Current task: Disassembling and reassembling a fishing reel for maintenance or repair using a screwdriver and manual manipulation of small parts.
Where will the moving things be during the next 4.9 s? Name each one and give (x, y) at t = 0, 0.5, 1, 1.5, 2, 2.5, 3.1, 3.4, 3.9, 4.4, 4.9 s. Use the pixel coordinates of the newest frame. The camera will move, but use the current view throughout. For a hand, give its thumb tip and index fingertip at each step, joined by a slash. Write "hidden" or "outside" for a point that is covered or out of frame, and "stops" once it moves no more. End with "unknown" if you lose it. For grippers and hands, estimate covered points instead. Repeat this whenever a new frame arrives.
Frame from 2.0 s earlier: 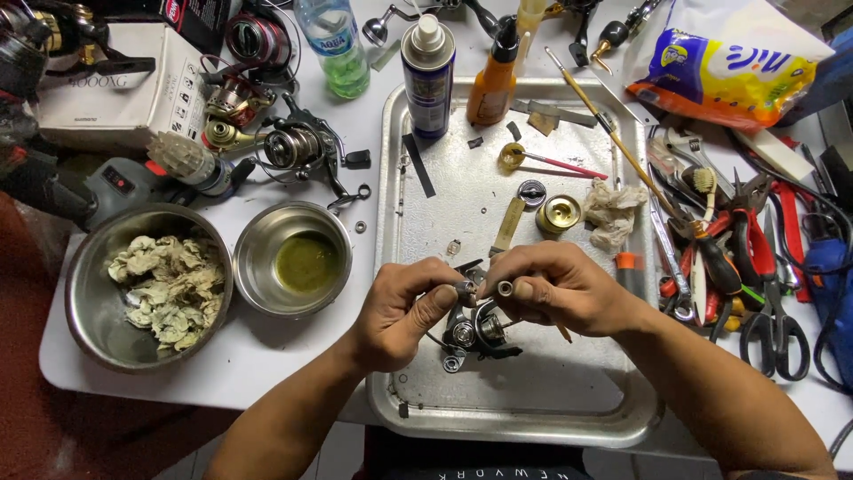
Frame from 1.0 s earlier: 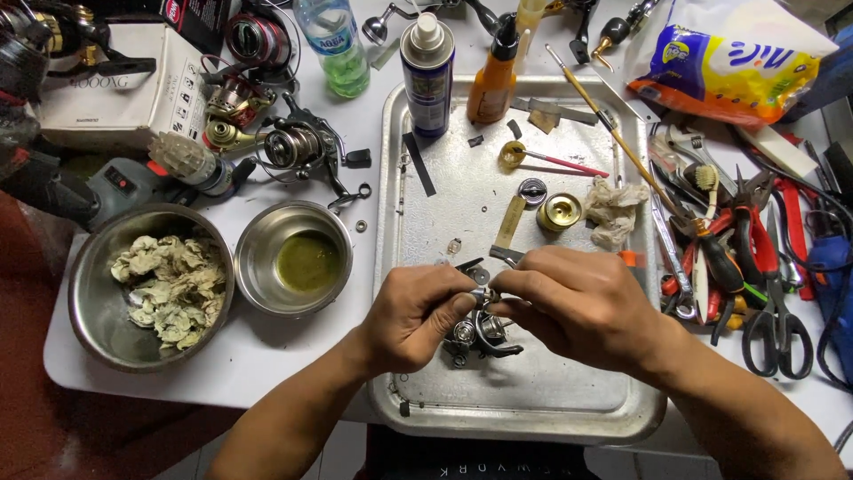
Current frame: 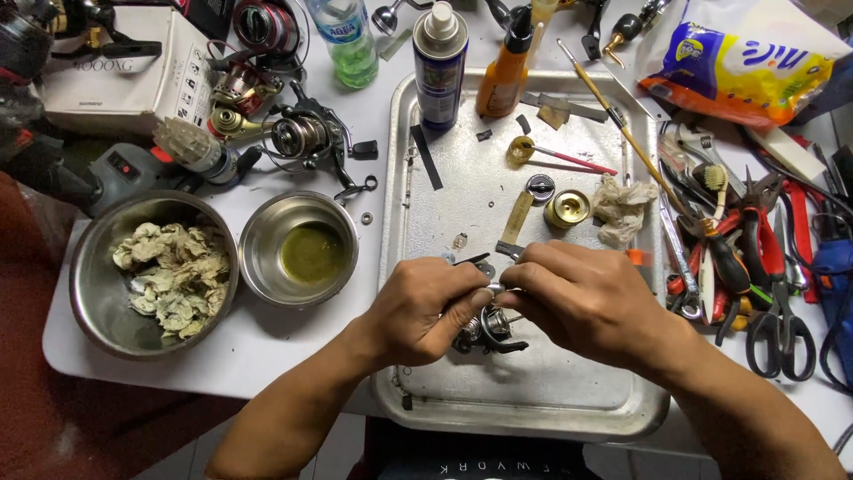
curved silver bail wire: (484, 292) (487, 289) (487, 289) (485, 272) (486, 274) (453, 325) (443, 326) (441, 325) (440, 323) (454, 324) (487, 281)
small metal line roller: (498, 289) (499, 287) (498, 286) (496, 271) (497, 273) (498, 278) (502, 276) (502, 276) (513, 280) (502, 276) (500, 280)
left hand: (486, 292)/(489, 299) (488, 290)/(490, 300) (485, 285)/(491, 297) (483, 268)/(484, 284) (484, 266)/(489, 283) (486, 270)/(495, 289) (480, 270)/(487, 295) (480, 272)/(487, 296) (481, 268)/(486, 295) (484, 272)/(491, 288) (484, 280)/(496, 286)
right hand: (506, 286)/(508, 286) (503, 289)/(507, 288) (507, 286)/(507, 290) (497, 273)/(500, 260) (502, 276)/(501, 271) (504, 279)/(509, 282) (501, 282)/(505, 279) (503, 283)/(503, 280) (506, 277)/(504, 275) (514, 273)/(506, 276) (502, 283)/(500, 280)

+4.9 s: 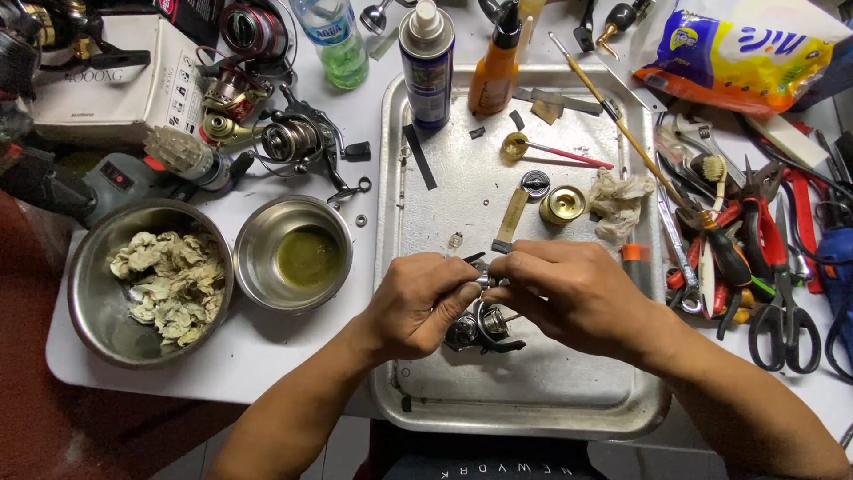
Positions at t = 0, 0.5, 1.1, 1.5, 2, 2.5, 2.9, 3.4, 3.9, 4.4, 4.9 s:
curved silver bail wire: (477, 283) (479, 283) (464, 277) (441, 315) (457, 294) (469, 281) (478, 272) (456, 209) (451, 163) stops
small metal line roller: (490, 281) (492, 283) (510, 264) (523, 251) (500, 278) (493, 270) (465, 255) (406, 213) hidden hidden hidden
left hand: (474, 283)/(487, 288) (478, 279)/(486, 293) (458, 281)/(467, 283) (450, 265)/(463, 274) (491, 293)/(493, 255) (483, 280)/(495, 258) (474, 271)/(478, 251) (405, 219)/(409, 201) (390, 220)/(405, 232) (455, 245)/(464, 241) (483, 269)/(488, 264)
right hand: (493, 284)/(491, 282) (493, 280)/(502, 284) (508, 271)/(506, 286) (526, 244)/(501, 257) (506, 270)/(469, 273) (498, 272)/(489, 273) (493, 269)/(480, 230) (507, 225)/(507, 211) (474, 193)/(492, 202) (536, 236)/(533, 215) (530, 266)/(532, 238)

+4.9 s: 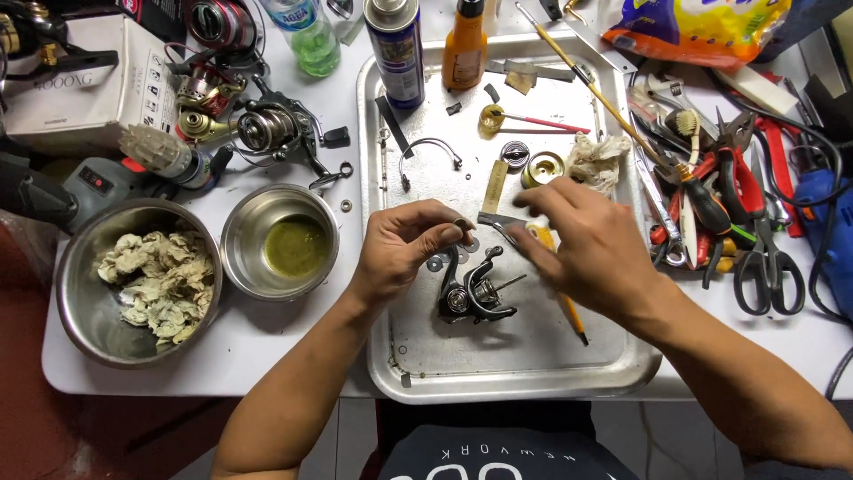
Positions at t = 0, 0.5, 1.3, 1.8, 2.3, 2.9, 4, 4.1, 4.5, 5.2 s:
small metal line roller: hidden (465, 220) (469, 230) (478, 233) (480, 227) (474, 225) (476, 231) (474, 229) (461, 213) (467, 214)
left hand: (464, 231)/(469, 225) (465, 229)/(473, 228) (462, 235)/(474, 229) (476, 246)/(477, 232) (473, 240)/(453, 211) (476, 233)/(473, 209) (481, 238)/(474, 222) (477, 237)/(471, 222) (467, 220)/(461, 207) (472, 223)/(467, 211)
right hand: (511, 226)/(511, 198) (470, 228)/(467, 210) (505, 223)/(500, 200) (486, 237)/(483, 219) (493, 227)/(472, 217) (495, 213)/(477, 226) (556, 281)/(584, 276) (568, 257)/(603, 259) (685, 210)/(699, 210) (696, 208)/(727, 214)

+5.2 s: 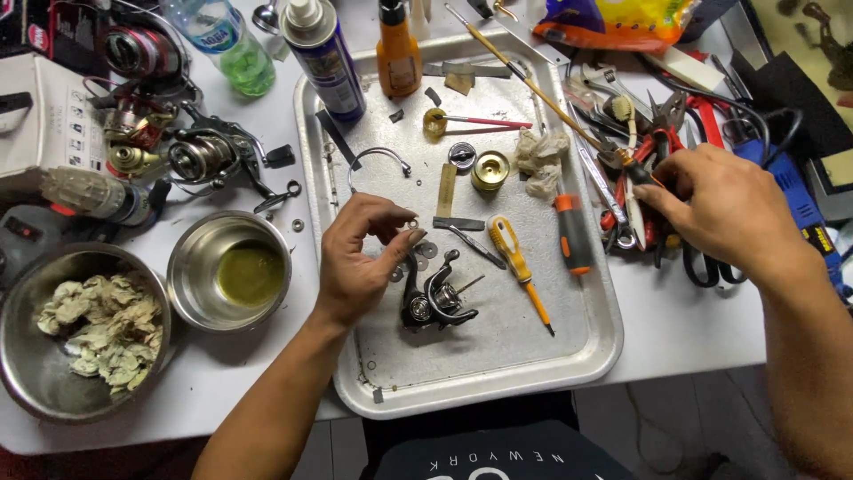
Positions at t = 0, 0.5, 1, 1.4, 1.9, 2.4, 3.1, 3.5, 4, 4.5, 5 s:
black and orange screwdriver: (642, 179) (487, 172) (457, 166) (448, 168) (457, 178) (456, 181) (446, 192) (451, 194) (445, 199) (444, 195) (435, 170)
small metal line roller: (412, 224) (410, 221) (407, 210) (408, 213) (414, 221) (418, 225) (410, 217) (411, 218) (412, 220) (409, 218) (388, 205)
left hand: (418, 233)/(412, 221) (413, 230)/(414, 212) (409, 218)/(408, 203) (408, 221)/(411, 207) (412, 225)/(416, 216) (418, 229)/(418, 218) (414, 222)/(406, 212) (417, 222)/(405, 210) (417, 225)/(404, 215) (416, 222)/(406, 213) (382, 212)/(392, 198)
right hand: (638, 191)/(668, 194) (493, 199)/(479, 168) (468, 193)/(458, 175) (461, 199)/(448, 183) (467, 199)/(460, 189) (466, 200)/(460, 193) (449, 215)/(453, 194) (456, 213)/(456, 195) (449, 221)/(451, 202) (448, 218)/(449, 201) (451, 191)/(435, 172)

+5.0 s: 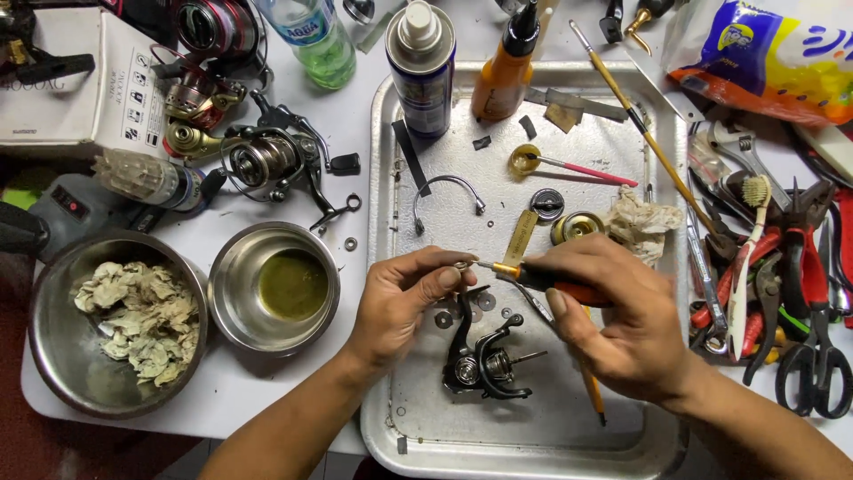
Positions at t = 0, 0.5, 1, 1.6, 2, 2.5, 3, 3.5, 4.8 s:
black and orange screwdriver: (546, 280) (536, 306) (536, 315) (553, 306) (541, 333) (544, 341) (549, 321) (531, 322) (542, 332)
small metal line roller: (461, 267) (488, 304) (492, 317) (480, 297) (474, 297) (484, 308) (471, 307) (480, 322) (493, 318)
left hand: (454, 276)/(467, 258) (480, 310)/(489, 305) (485, 321)/(499, 305) (468, 304)/(483, 294) (466, 306)/(479, 292) (481, 322)/(486, 300) (480, 316)/(464, 303) (502, 348)/(483, 322) (495, 320)/(486, 302)
right hand: (552, 295)/(534, 262) (519, 321)/(498, 293) (522, 322)/(500, 306) (536, 329)/(526, 268) (532, 348)/(509, 303) (531, 350)/(506, 309) (533, 335)/(518, 305) (505, 336)/(505, 337) (513, 330)/(531, 321)

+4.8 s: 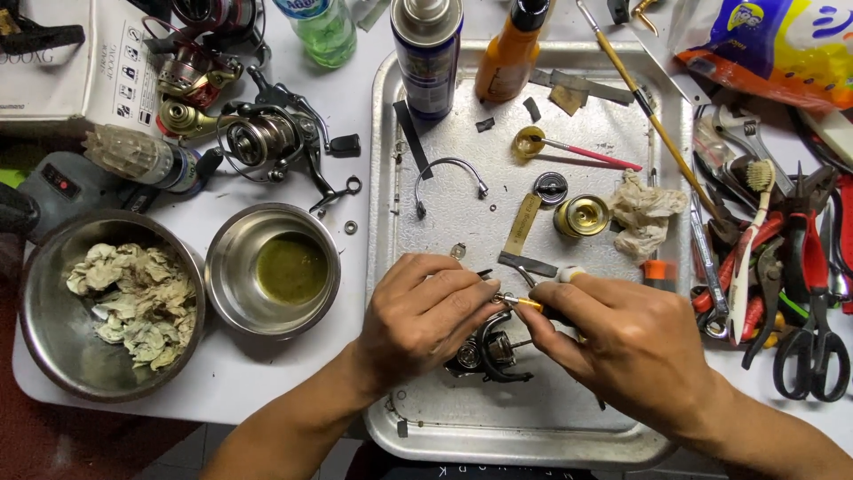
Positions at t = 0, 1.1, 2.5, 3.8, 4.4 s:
black and orange screwdriver: (549, 312) (558, 316) (567, 312) (577, 338) (579, 341)
small metal line roller: (500, 297) (503, 308) (507, 313) (511, 335) (512, 344)
left hand: (502, 299)/(494, 281) (501, 308)/(495, 288) (514, 323)/(504, 303) (510, 348)/(515, 315) (511, 357)/(519, 321)
right hand: (520, 309)/(538, 301) (530, 319)/(541, 303) (531, 324)/(533, 315) (550, 351)/(545, 332) (548, 355)/(547, 336)

